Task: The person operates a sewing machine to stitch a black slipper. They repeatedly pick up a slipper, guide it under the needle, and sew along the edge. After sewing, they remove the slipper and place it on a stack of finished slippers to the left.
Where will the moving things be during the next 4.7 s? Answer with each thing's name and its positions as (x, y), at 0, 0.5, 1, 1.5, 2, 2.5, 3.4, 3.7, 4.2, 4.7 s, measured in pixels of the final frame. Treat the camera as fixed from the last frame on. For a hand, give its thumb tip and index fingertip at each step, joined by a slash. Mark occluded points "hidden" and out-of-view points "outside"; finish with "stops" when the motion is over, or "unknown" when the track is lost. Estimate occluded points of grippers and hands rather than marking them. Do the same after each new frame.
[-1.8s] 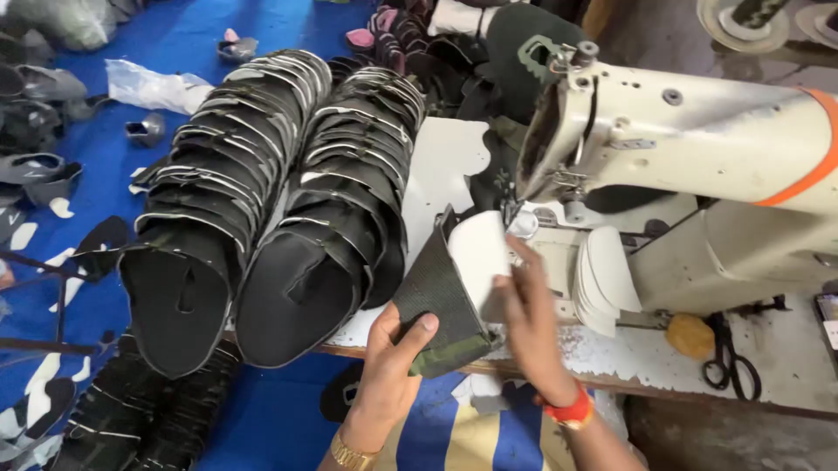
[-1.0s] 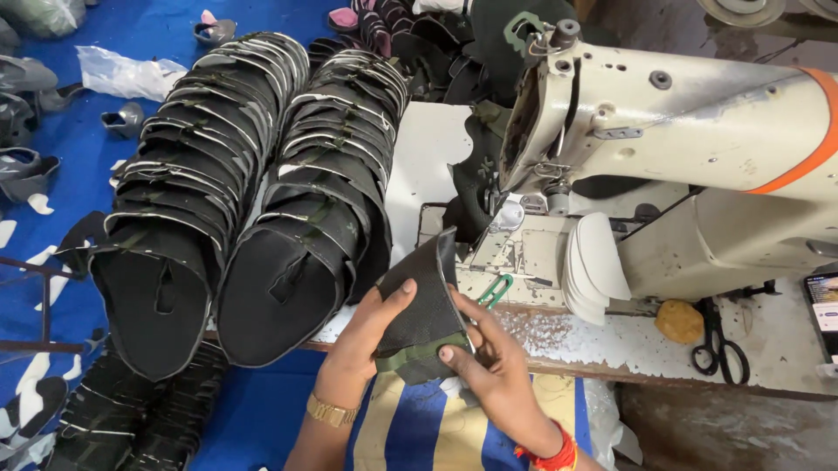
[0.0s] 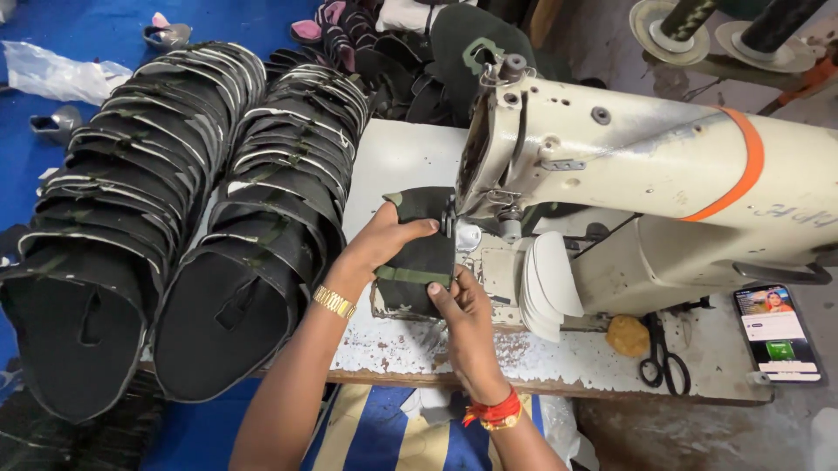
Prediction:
black slipper upper with green strip: (419, 251) (409, 246) (419, 245) (427, 264) (419, 252) (422, 229) (430, 211) stops
black slipper upper with green strip: (229, 317) (229, 317) (229, 317) (229, 317) (229, 317) (229, 317) (229, 317) (217, 330) (192, 343) (211, 301)
black slipper upper with green strip: hidden hidden (445, 107) (435, 126) stops
white stiffener insert: hidden hidden hidden hidden hidden hidden (552, 249) (543, 264) (388, 387) (356, 432)
left hand: (433, 227)/(439, 210) (430, 224)/(438, 201) (411, 232)/(403, 215) (440, 285)/(402, 219) (431, 274)/(422, 222) (435, 216)/(412, 164) (272, 273)/(229, 261) (251, 265)/(249, 267) (250, 287)/(222, 285) (304, 329)/(299, 303)
right hand: (433, 286)/(431, 267) (507, 231)/(494, 219) (526, 198)/(538, 173) (453, 323)/(456, 315) (439, 314)/(444, 303) (454, 260)/(458, 255) (540, 273)/(563, 255) (548, 291)/(554, 269) (418, 382)/(412, 372) (389, 409)/(388, 403)

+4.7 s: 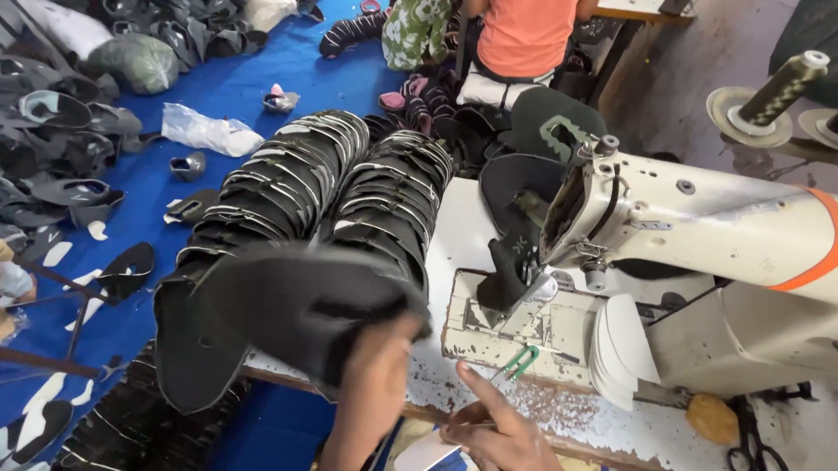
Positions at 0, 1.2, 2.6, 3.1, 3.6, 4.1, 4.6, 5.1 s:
black slipper upper with green strip: (513, 262) (513, 262) (513, 262) (513, 262) (540, 185) (557, 134) (557, 121) (542, 132)
black slipper upper with green strip: (314, 311) (453, 359) (508, 304) (489, 276) (493, 271) (503, 277) (495, 268) (500, 270)
white stiffener insert: (427, 451) (521, 325) hidden hidden hidden hidden hidden hidden
left hand: (388, 347)/(386, 322) (444, 366)/(452, 338) (523, 283)/(521, 255) (509, 255)/(518, 233) (513, 259)/(522, 238) (509, 251)/(513, 241) (502, 270)/(477, 228) (502, 276)/(478, 231)
right hand: (460, 434)/(458, 428) (538, 344)/(544, 312) (529, 337)/(540, 295) (523, 315)/(536, 284) (601, 233)/(590, 220) (569, 241)/(574, 218) (562, 247)/(570, 230) (519, 334)/(523, 322)

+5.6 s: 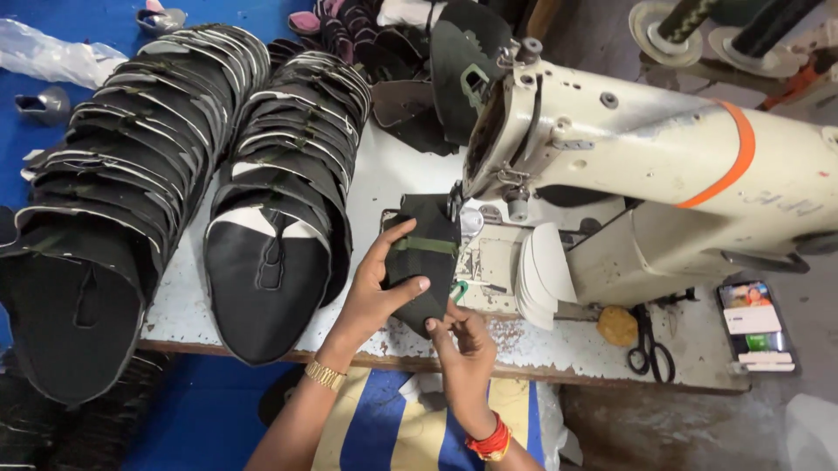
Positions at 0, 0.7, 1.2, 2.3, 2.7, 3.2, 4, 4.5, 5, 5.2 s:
black slipper upper with green strip: (423, 259) (419, 222) (429, 213) stops
black slipper upper with green strip: (267, 284) (267, 284) (267, 284) (249, 294) (239, 285) (353, 289) (364, 320) (382, 314) (377, 314) (413, 287)
white stiffener insert: hidden hidden (545, 247) (525, 250) (531, 262) (511, 282) (474, 317) (414, 309) hidden hidden
left hand: (428, 283)/(416, 223) (434, 194)/(397, 133) (426, 192)/(389, 149) (253, 239)/(248, 227) (261, 301)/(238, 270) (334, 364)/(339, 354) (354, 343)/(365, 318) (379, 328)/(388, 303) (389, 296)/(393, 269) (425, 270)/(423, 247)
right hand: (434, 322)/(441, 304) (454, 259)/(461, 247) (539, 267)/(558, 258) (531, 276)/(542, 233) (559, 292)/(565, 285) unknown

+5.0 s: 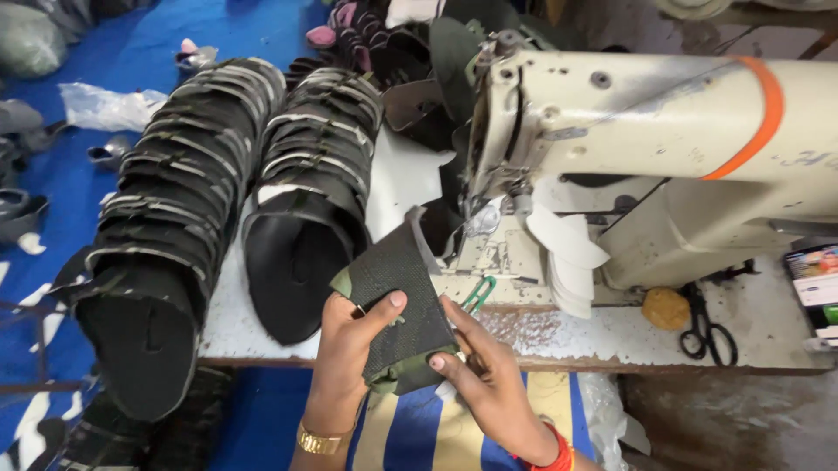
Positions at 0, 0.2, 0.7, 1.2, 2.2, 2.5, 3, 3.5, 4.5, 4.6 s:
black slipper upper with green strip: (397, 311) (433, 279) (439, 246) (428, 224) (419, 223) (428, 235) (426, 241) (421, 211) (419, 204) (419, 204)
black slipper upper with green strip: (299, 268) (299, 268) (299, 268) (299, 268) (299, 268) (299, 268) (299, 268) (299, 268) (287, 284) (284, 287)
left hand: (401, 293)/(404, 265) (439, 263)/(436, 240) (449, 224)/(448, 196) (445, 205)/(448, 181) (442, 252)/(410, 207) (441, 260)/(392, 210) (436, 261)/(399, 198) (436, 191)/(398, 147) (275, 211)/(270, 214) (277, 219)/(265, 216)
right hand: (437, 361)/(442, 299) (463, 317)/(468, 267) (461, 279)/(472, 236) (511, 217)/(528, 207) (513, 246)/(507, 242) (475, 300)/(478, 291) (456, 307)/(461, 300) (460, 249)/(467, 228) (548, 261)/(564, 218) (562, 254)/(569, 239)

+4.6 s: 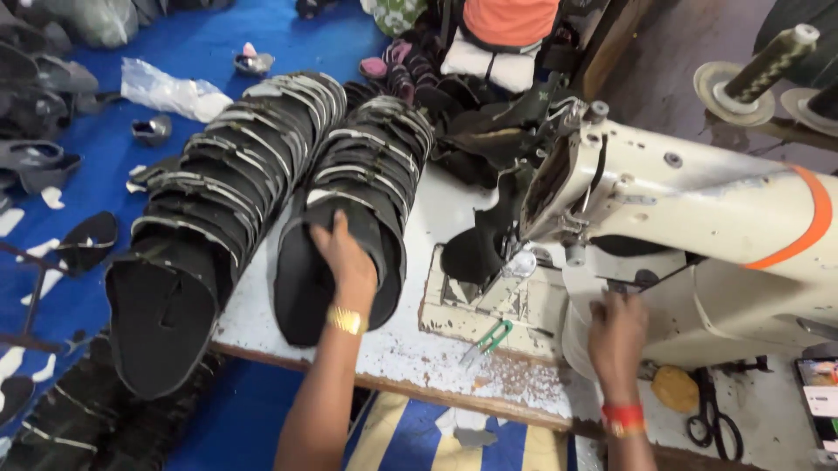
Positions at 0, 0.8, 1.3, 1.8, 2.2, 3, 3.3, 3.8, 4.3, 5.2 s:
black slipper upper with green strip: (321, 275) (418, 307) (414, 334) (429, 325) (436, 318) (492, 298) (490, 282) (482, 248) (472, 258) (480, 273)
white stiffener insert: (585, 290) (439, 400) (430, 409) (456, 308) hidden hidden hidden hidden hidden hidden
left hand: (337, 210)/(323, 203) (369, 372)/(375, 342) (383, 345)/(393, 328) (420, 336)/(425, 312) (432, 333)/(435, 308) (504, 279)/(505, 264) (502, 263)/(503, 254) (504, 230)/(512, 214) (489, 238)/(498, 221) (498, 311)/(464, 237)
right hand: (595, 307)/(604, 295) (457, 402)/(450, 398) (459, 416)/(454, 414) (462, 346)/(462, 300) (447, 364)/(462, 309) (511, 336)/(526, 293) (507, 316)/(524, 275) (544, 283)/(542, 272) (613, 155)/(638, 134) (495, 339)/(503, 327)

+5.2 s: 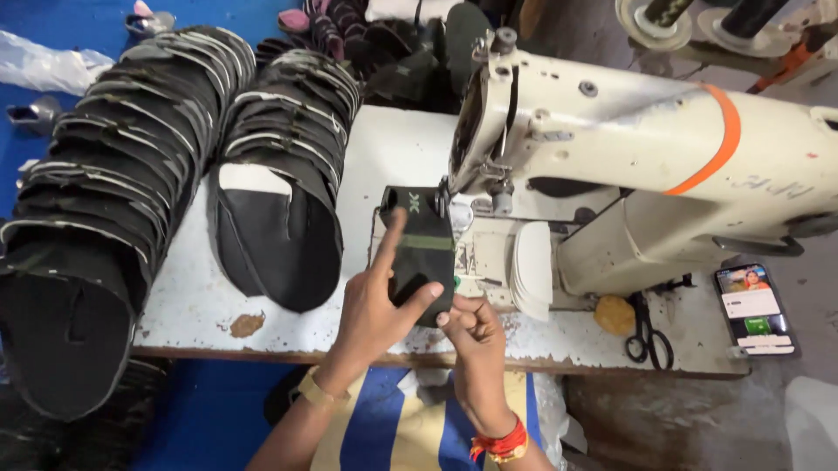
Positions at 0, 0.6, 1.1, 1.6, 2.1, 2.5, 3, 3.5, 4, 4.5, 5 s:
black slipper upper with green strip: (419, 251) (415, 237) (422, 203) (430, 196) stops
black slipper upper with green strip: (275, 235) (275, 235) (275, 235) (275, 235) (270, 247) (302, 253) (356, 322) (344, 323) (362, 320) (369, 313) (433, 260)
white stiffener insert: hidden hidden hidden (537, 247) (527, 264) (392, 382) (384, 386) (456, 311) hidden hidden hidden
left hand: (438, 289)/(394, 217) (429, 248)/(415, 197) (441, 198)/(414, 121) (364, 211)/(353, 195) (259, 164)/(255, 162) (360, 300)/(368, 294) (293, 384)/(310, 360) (330, 341)/(339, 317) (349, 318)/(355, 295) (363, 292)/(373, 276) (441, 243)/(437, 216)
right hand: (442, 316)/(449, 303) (435, 285)/(442, 267) (488, 270)/(489, 255) (519, 270)/(545, 260) (531, 303)/(537, 283) (434, 366)/(426, 357) (402, 381)/(398, 380) (472, 322)/(464, 304) (411, 334)/(402, 293) (398, 359)/(403, 296) (456, 294)/(461, 247)

